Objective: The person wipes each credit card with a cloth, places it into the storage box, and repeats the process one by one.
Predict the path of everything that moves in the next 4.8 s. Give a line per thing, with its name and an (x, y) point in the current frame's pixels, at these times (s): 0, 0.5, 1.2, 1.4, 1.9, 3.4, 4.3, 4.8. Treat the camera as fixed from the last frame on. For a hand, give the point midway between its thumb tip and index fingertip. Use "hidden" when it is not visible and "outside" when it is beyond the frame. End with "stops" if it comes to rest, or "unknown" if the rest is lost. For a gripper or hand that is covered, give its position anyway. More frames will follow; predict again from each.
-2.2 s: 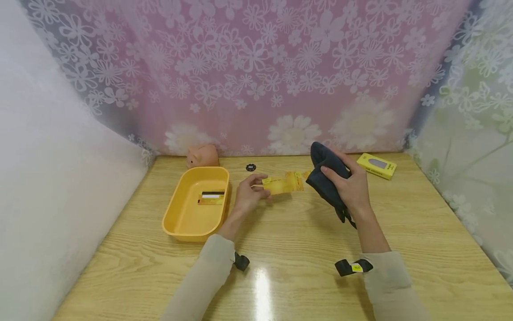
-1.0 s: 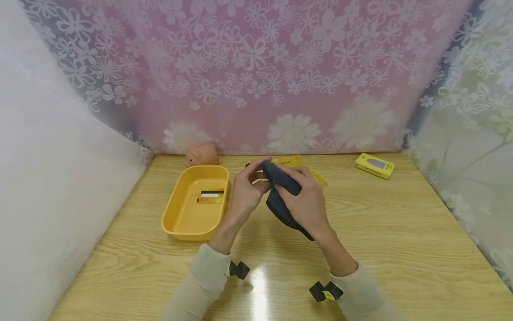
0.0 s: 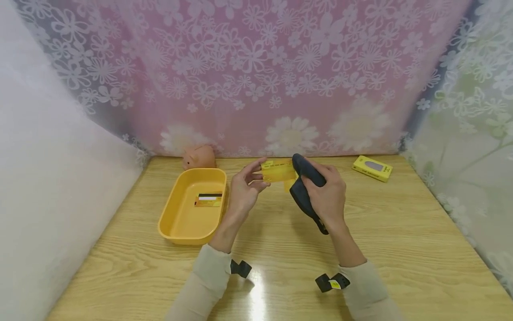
dark blue cloth: (306, 188) (294, 190) (285, 197) (290, 194) (309, 187) (309, 186) (315, 182) (314, 182)
right hand: (309, 168) (294, 171) (284, 178) (290, 174) (310, 166) (311, 165) (317, 160) (316, 160)

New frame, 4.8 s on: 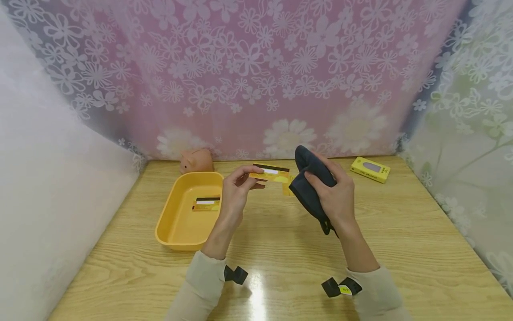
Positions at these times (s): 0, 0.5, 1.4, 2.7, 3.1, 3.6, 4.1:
dark blue cloth: (313, 185) (312, 184) (282, 200) (304, 189) (305, 188) (277, 203) (296, 193)
yellow credit card: (271, 174) (272, 167) (279, 166) (271, 168) (271, 167) (281, 169) (273, 172)
right hand: (314, 162) (313, 162) (281, 179) (306, 167) (306, 166) (276, 183) (297, 171)

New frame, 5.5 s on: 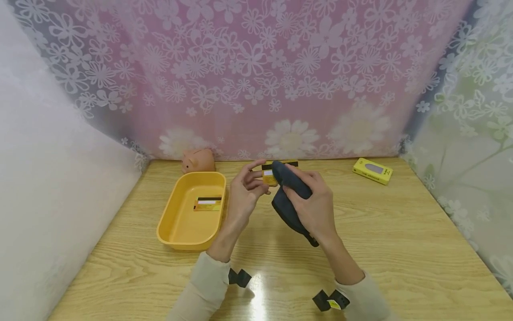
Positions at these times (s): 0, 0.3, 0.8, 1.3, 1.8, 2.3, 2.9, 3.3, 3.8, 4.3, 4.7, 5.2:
dark blue cloth: (290, 197) (309, 189) (336, 180) (337, 181) (348, 189) (357, 193) (352, 195) (353, 196) (352, 195) (350, 195) (348, 193) (350, 189)
yellow credit card: (277, 172) (275, 171) (264, 166) (228, 171) (203, 183) (204, 197) (208, 202) stops
left hand: (272, 173) (269, 171) (257, 167) (221, 170) (195, 181) (199, 194) (203, 196) (203, 195) (227, 181) (275, 180) (293, 181) (299, 182)
right hand: (290, 177) (310, 168) (340, 157) (339, 156) (348, 165) (357, 169) (352, 170) (353, 171) (354, 170) (351, 170) (352, 167) (353, 164)

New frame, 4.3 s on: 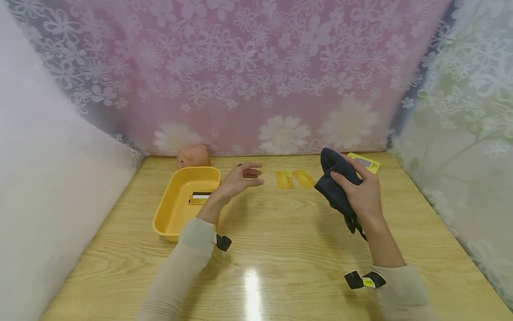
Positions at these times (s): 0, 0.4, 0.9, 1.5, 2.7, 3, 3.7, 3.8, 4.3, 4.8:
dark blue cloth: (338, 185) (337, 183) (338, 179) (334, 179) (313, 174) (301, 175) (279, 186) (277, 188) (287, 183) (309, 178)
yellow credit card: (285, 180) (285, 180) (287, 179) (281, 185) (279, 167) (274, 163) (281, 155) (282, 155) (275, 156) (270, 154)
left hand: (268, 174) (285, 175) (291, 177) (283, 183) (274, 166) (271, 159) (271, 163) (273, 162) (271, 160) (264, 157)
right hand: (339, 162) (340, 159) (341, 156) (337, 156) (316, 151) (304, 153) (278, 165) (276, 167) (286, 163) (310, 154)

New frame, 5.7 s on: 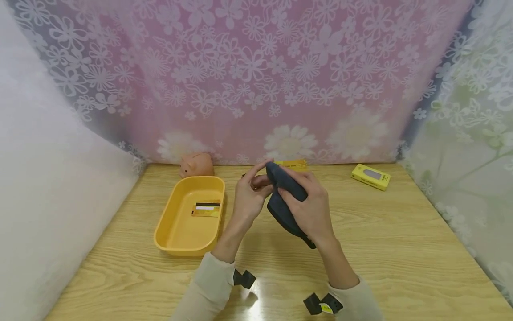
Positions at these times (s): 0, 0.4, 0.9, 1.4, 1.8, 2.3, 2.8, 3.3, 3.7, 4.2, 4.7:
dark blue cloth: (285, 198) (302, 194) (314, 191) (282, 200) (311, 191) (318, 187) (318, 187) (321, 185) (317, 186) (285, 202) (293, 197)
yellow credit card: (289, 167) (281, 170) (280, 168) (286, 168) (283, 171) (280, 170) (278, 174) (284, 174) (279, 169) (287, 165) (285, 169)
right hand: (285, 178) (302, 172) (317, 168) (282, 180) (314, 168) (322, 163) (321, 162) (324, 162) (321, 163) (284, 178) (292, 176)

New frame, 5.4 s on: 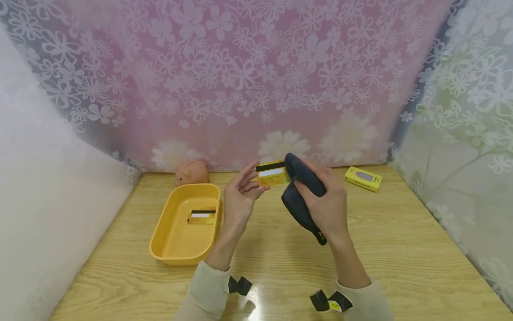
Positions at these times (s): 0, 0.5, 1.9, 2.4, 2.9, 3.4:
dark blue cloth: (302, 193) (280, 204) (280, 207) (299, 206) (329, 213) (352, 212)
yellow credit card: (273, 172) (275, 173) (285, 173) (275, 183) (230, 186) (187, 200)
left hand: (267, 174) (267, 174) (274, 179) (271, 182) (224, 187) (181, 199)
right hand: (302, 172) (279, 183) (279, 186) (298, 184) (329, 189) (351, 187)

